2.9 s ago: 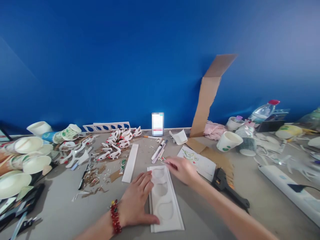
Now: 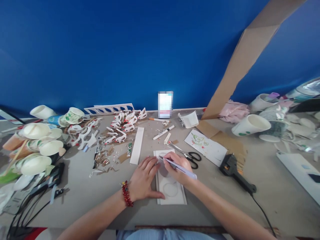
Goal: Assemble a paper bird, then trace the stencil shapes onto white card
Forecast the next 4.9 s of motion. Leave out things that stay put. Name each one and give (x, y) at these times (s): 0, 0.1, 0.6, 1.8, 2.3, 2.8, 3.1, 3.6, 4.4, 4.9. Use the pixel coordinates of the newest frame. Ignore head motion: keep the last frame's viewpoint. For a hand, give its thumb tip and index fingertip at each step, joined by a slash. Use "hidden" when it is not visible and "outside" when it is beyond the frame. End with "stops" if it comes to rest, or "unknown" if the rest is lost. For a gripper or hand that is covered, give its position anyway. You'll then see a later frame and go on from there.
lavender craft knife: (178, 167) (178, 167) (176, 166) (179, 165) (179, 166) (180, 162) (182, 162) (184, 157) (181, 149) (181, 148)
right hand: (166, 160)/(165, 161) (166, 160)/(165, 161) (165, 160)/(164, 161) (166, 162)/(166, 163) (167, 162)/(166, 163) (168, 162)/(168, 163) (169, 163)/(168, 164) (171, 162)/(169, 162) (171, 159)/(169, 159) (174, 159)/(171, 158)

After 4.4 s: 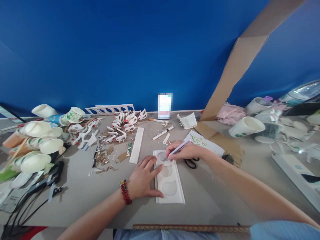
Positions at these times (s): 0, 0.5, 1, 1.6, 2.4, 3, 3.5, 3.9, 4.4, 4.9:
lavender craft knife: (179, 148) (180, 147) (180, 145) (175, 140) (172, 138) (172, 135) (169, 133) (166, 132) (171, 132) (180, 146)
right hand: (170, 158)/(168, 158) (173, 158)/(170, 157) (174, 157)/(171, 156) (175, 156)/(170, 154) (173, 153)/(169, 152) (170, 152)/(169, 151) (169, 149)/(168, 148) (167, 149)/(167, 147) (165, 146)/(167, 146) (168, 153)/(166, 153)

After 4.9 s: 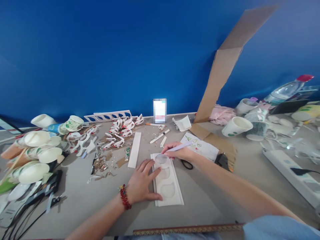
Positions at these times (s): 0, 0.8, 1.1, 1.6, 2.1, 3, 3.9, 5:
lavender craft knife: (176, 148) (159, 138) (159, 138) (159, 138) (162, 138) (166, 142) (171, 145) (174, 149)
right hand: (164, 155)/(163, 155) (158, 153)/(156, 155) (157, 153)/(155, 154) (156, 152)/(155, 153) (157, 152)/(156, 152) (158, 153)/(158, 153) (159, 153)/(159, 154) (162, 155)/(161, 154)

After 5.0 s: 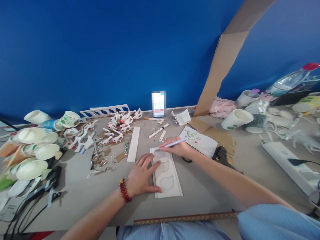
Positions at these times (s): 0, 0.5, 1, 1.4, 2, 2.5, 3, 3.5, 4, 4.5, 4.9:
lavender craft knife: (173, 143) (173, 145) (176, 146) (178, 147) (179, 146) (178, 147) (179, 149) (179, 152) (178, 151) (182, 152) (184, 149)
right hand: (161, 149)/(160, 148) (161, 148)/(160, 149) (163, 149)/(162, 149) (165, 150)/(163, 149) (165, 148)/(164, 148) (166, 148)/(164, 148) (165, 150)/(163, 150) (166, 152)/(163, 151) (166, 151)/(163, 151) (168, 152)/(165, 152) (169, 150)/(167, 151)

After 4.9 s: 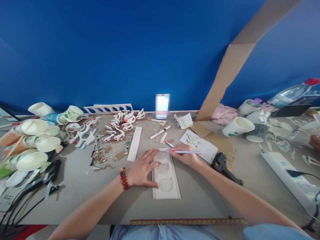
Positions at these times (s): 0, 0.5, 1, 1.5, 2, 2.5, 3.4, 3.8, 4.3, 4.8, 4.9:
lavender craft knife: (185, 152) (183, 149) (183, 146) (179, 144) (175, 142) (175, 143) (175, 143) (176, 145) (184, 142) (193, 174) (198, 172)
left hand: (159, 190)/(160, 165) (161, 188)/(166, 161) stops
right hand: (170, 152)/(168, 152) (169, 151)/(168, 152) (172, 149)/(171, 149) (168, 149)/(168, 150) (167, 148)/(168, 149) (166, 149)/(167, 151) (166, 149)/(167, 150) (166, 150)/(167, 151) (169, 144)/(166, 144) (177, 164)/(171, 160) (180, 163)/(173, 162)

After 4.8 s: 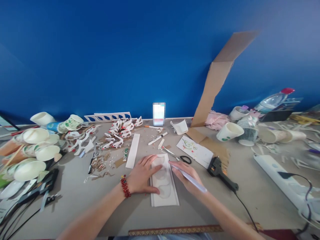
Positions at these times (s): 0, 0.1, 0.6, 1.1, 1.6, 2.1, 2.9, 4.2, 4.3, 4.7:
lavender craft knife: (189, 177) (193, 175) (187, 163) (179, 152) (178, 147) stops
black ballpoint pen: (91, 163) (91, 163) (91, 163) (91, 163) (91, 163) (91, 163) (143, 171) (247, 179) (258, 180) (183, 172)
left hand: (160, 196)/(164, 166) (161, 196)/(163, 167) (162, 191)/(161, 163) (162, 191)/(160, 165) (162, 189)/(158, 161) (138, 160)/(138, 156) (136, 176)/(136, 177) (138, 176)/(136, 197) (137, 167)/(135, 181) (150, 161)/(149, 155)
right hand: (174, 169)/(169, 165) (177, 167)/(170, 167) (176, 159)/(171, 164) (178, 143)/(173, 144) (154, 151)/(155, 154) (162, 171)/(162, 174) (162, 181)/(158, 173) unknown

